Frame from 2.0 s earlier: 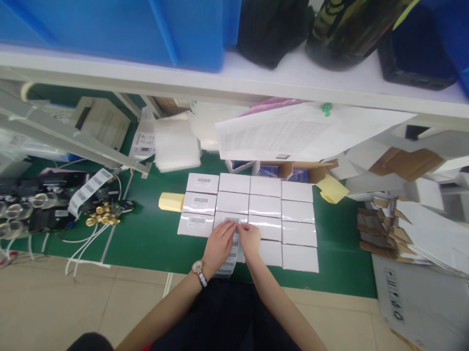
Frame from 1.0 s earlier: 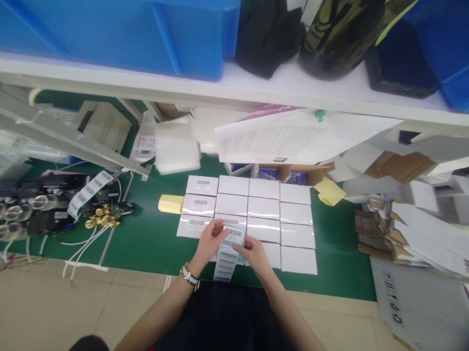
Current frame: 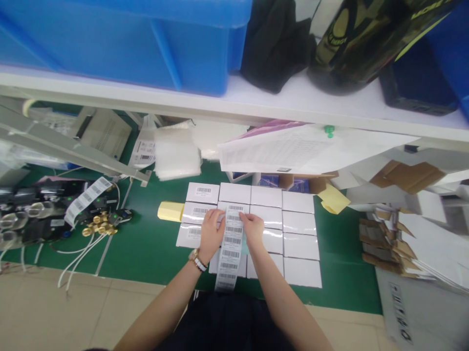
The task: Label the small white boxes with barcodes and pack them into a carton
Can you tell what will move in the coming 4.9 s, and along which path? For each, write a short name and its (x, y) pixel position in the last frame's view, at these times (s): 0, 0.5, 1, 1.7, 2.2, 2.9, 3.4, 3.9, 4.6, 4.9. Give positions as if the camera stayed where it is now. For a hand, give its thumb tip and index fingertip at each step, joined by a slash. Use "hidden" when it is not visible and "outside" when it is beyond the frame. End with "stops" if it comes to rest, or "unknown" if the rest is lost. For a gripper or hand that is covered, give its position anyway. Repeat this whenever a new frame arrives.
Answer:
strip of barcode labels: (231, 249) (232, 251) (232, 252) (230, 256) (238, 240) (234, 233) (233, 237) (233, 239) (238, 241) (258, 241)
left hand: (224, 218)/(226, 215) (234, 224)/(241, 216) (234, 224)/(242, 215) (220, 221)/(230, 210) (238, 199)/(235, 204) (228, 194)/(227, 195) (235, 202)/(244, 194) (238, 202)/(247, 193) (230, 197)/(233, 190) (255, 203)/(256, 207)
right hand: (241, 213)/(240, 218) (240, 214)/(238, 221) (240, 215)/(237, 221) (231, 238)/(234, 243) (241, 200)/(240, 198) (242, 193)/(241, 196) (243, 193)/(240, 198) (243, 194)/(239, 199) (240, 222)/(242, 225) (261, 216)/(261, 218)

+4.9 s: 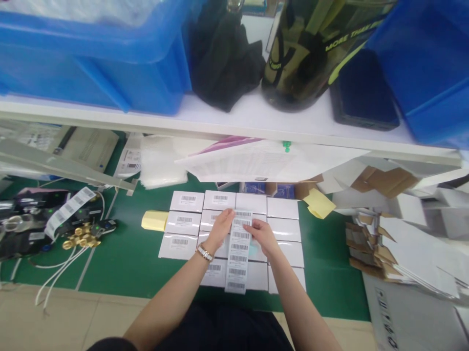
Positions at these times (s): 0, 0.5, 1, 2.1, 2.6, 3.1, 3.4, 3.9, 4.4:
strip of barcode labels: (239, 252) (255, 248) (255, 243) (254, 248) (257, 250) (255, 256) (253, 253) (254, 261) (253, 262)
left hand: (237, 213)/(240, 216) (255, 205)/(249, 212) (243, 205)/(245, 204) (246, 212)/(257, 200) (248, 212)/(246, 209) (251, 229)/(243, 235) (247, 224)/(243, 232) (254, 236)/(263, 226) (251, 234)/(261, 223)
right hand: (243, 226)/(244, 227) (259, 205)/(260, 210) (257, 203)/(256, 212) (257, 204)/(257, 214) (258, 236)/(256, 234) (257, 228)/(257, 233) (258, 226)/(255, 229) (259, 225)/(256, 232) (258, 225)/(256, 234)

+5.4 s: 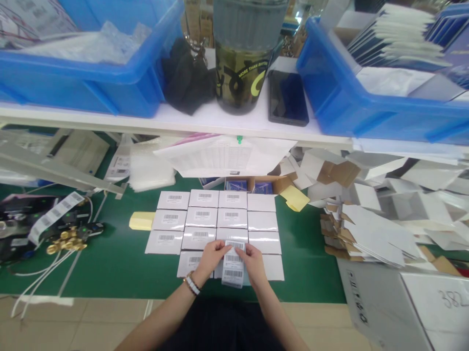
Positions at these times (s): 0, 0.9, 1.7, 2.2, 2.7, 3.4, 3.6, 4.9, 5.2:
strip of barcode labels: (234, 264) (234, 270) (234, 271) (233, 264) (236, 284) (233, 282) (233, 281) (232, 300) (248, 285)
left hand: (232, 247)/(224, 254) (233, 254)/(241, 243) (235, 251)/(242, 240) (224, 248)/(232, 237) (232, 263)/(229, 257) (228, 268)/(222, 282) (224, 273)/(222, 279) (218, 276)/(232, 264) (220, 275)/(233, 266)
right hand: (236, 247)/(234, 246) (239, 239)/(236, 244) (241, 240)/(236, 244) (237, 239)/(235, 245) (236, 283)/(233, 279) (239, 270)/(237, 273) (240, 266)/(238, 271) (230, 306)/(229, 302) (249, 286)/(248, 279)

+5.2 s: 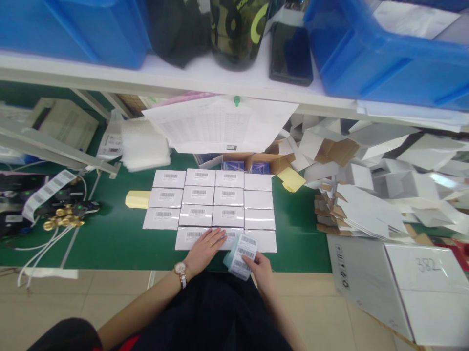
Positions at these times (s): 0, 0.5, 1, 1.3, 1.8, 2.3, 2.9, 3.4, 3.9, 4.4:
strip of barcode labels: (242, 255) (250, 246) (255, 238) (260, 228) (261, 204) (263, 202) (263, 204) (263, 204) (265, 214) (266, 220)
left hand: (216, 248)/(228, 239) (239, 232)/(242, 216) (227, 221)/(227, 212) (258, 204)/(250, 212) (258, 182)/(254, 192) (261, 183)/(266, 178) (263, 186)/(270, 177) (257, 188)/(266, 177) (254, 187)/(253, 181) (262, 202)/(256, 209)
right hand: (243, 256)/(243, 251) (252, 244)/(252, 239) (257, 235)/(255, 232) (262, 211)/(259, 207) (265, 186)/(263, 189) (264, 180)/(262, 186) (265, 181)/(262, 187) (264, 181)/(263, 187) (264, 207)/(261, 207) (266, 201)/(264, 205)

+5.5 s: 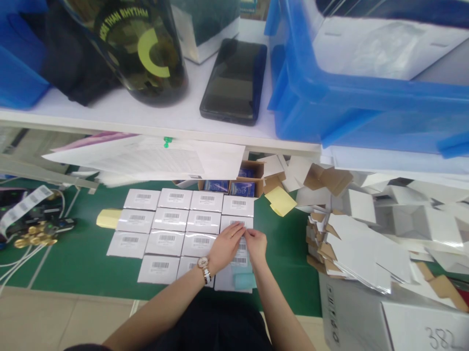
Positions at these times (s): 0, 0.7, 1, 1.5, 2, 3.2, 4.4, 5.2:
strip of barcode labels: (241, 260) (236, 261) (242, 275) (239, 273) (238, 267) (238, 275) (235, 281) (238, 297)
left hand: (239, 239)/(248, 229) (228, 235)/(237, 224) (235, 255)/(240, 247) (237, 268)/(229, 272) (229, 261)/(227, 264) (221, 263)/(237, 251) (228, 288)/(223, 294) (240, 299)/(251, 287)
right hand: (245, 229)/(241, 235) (236, 257)/(240, 261) (244, 271)/(243, 269) (243, 264)/(243, 270) (244, 254)/(243, 255) (241, 261)/(240, 261) (241, 281)/(239, 285) (244, 283)/(238, 287)

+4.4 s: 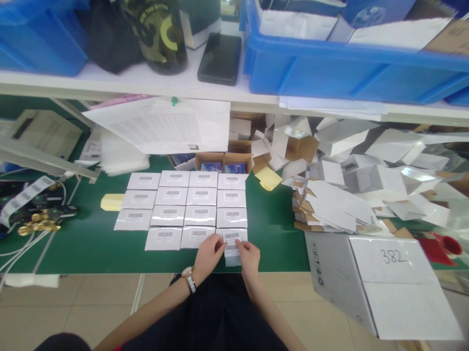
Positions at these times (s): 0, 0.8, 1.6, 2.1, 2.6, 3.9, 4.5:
strip of barcode labels: (232, 248) (236, 260) (264, 256) (276, 221) stops
small white box: (164, 238) (164, 238) (164, 238) (164, 238) (164, 238) (164, 238) (150, 257)
left hand: (226, 243)/(222, 248) (237, 252)/(246, 241) (227, 253)/(236, 241) unknown
right hand: (237, 239)/(236, 245) (240, 242)/(235, 247) (275, 250)/(273, 248) unknown

